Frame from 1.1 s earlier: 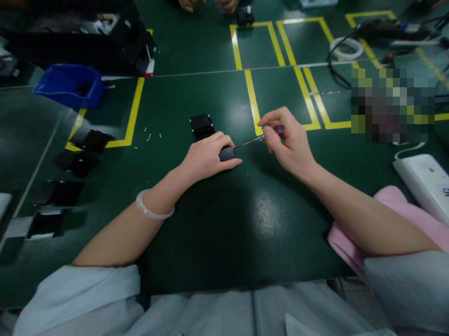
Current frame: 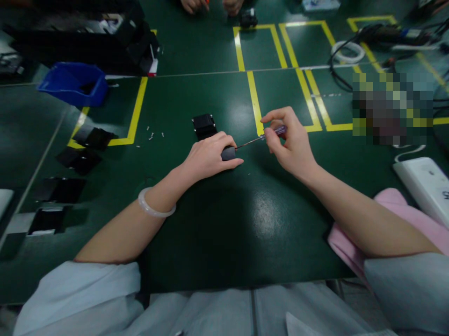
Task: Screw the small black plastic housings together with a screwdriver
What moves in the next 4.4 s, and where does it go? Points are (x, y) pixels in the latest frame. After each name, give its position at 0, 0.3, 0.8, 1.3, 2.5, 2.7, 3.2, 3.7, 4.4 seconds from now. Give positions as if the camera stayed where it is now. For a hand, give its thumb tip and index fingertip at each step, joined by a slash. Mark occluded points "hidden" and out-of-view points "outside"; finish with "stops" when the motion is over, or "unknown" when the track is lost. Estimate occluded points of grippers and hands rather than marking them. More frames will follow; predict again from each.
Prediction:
right hand: (266, 130)/(263, 126) (264, 129)/(264, 136) (264, 132)/(261, 130) (261, 136)/(256, 131) (260, 132)/(261, 142) (260, 132)/(259, 140) (264, 136)/(256, 125) (263, 135)/(258, 129) (263, 134)/(260, 133)

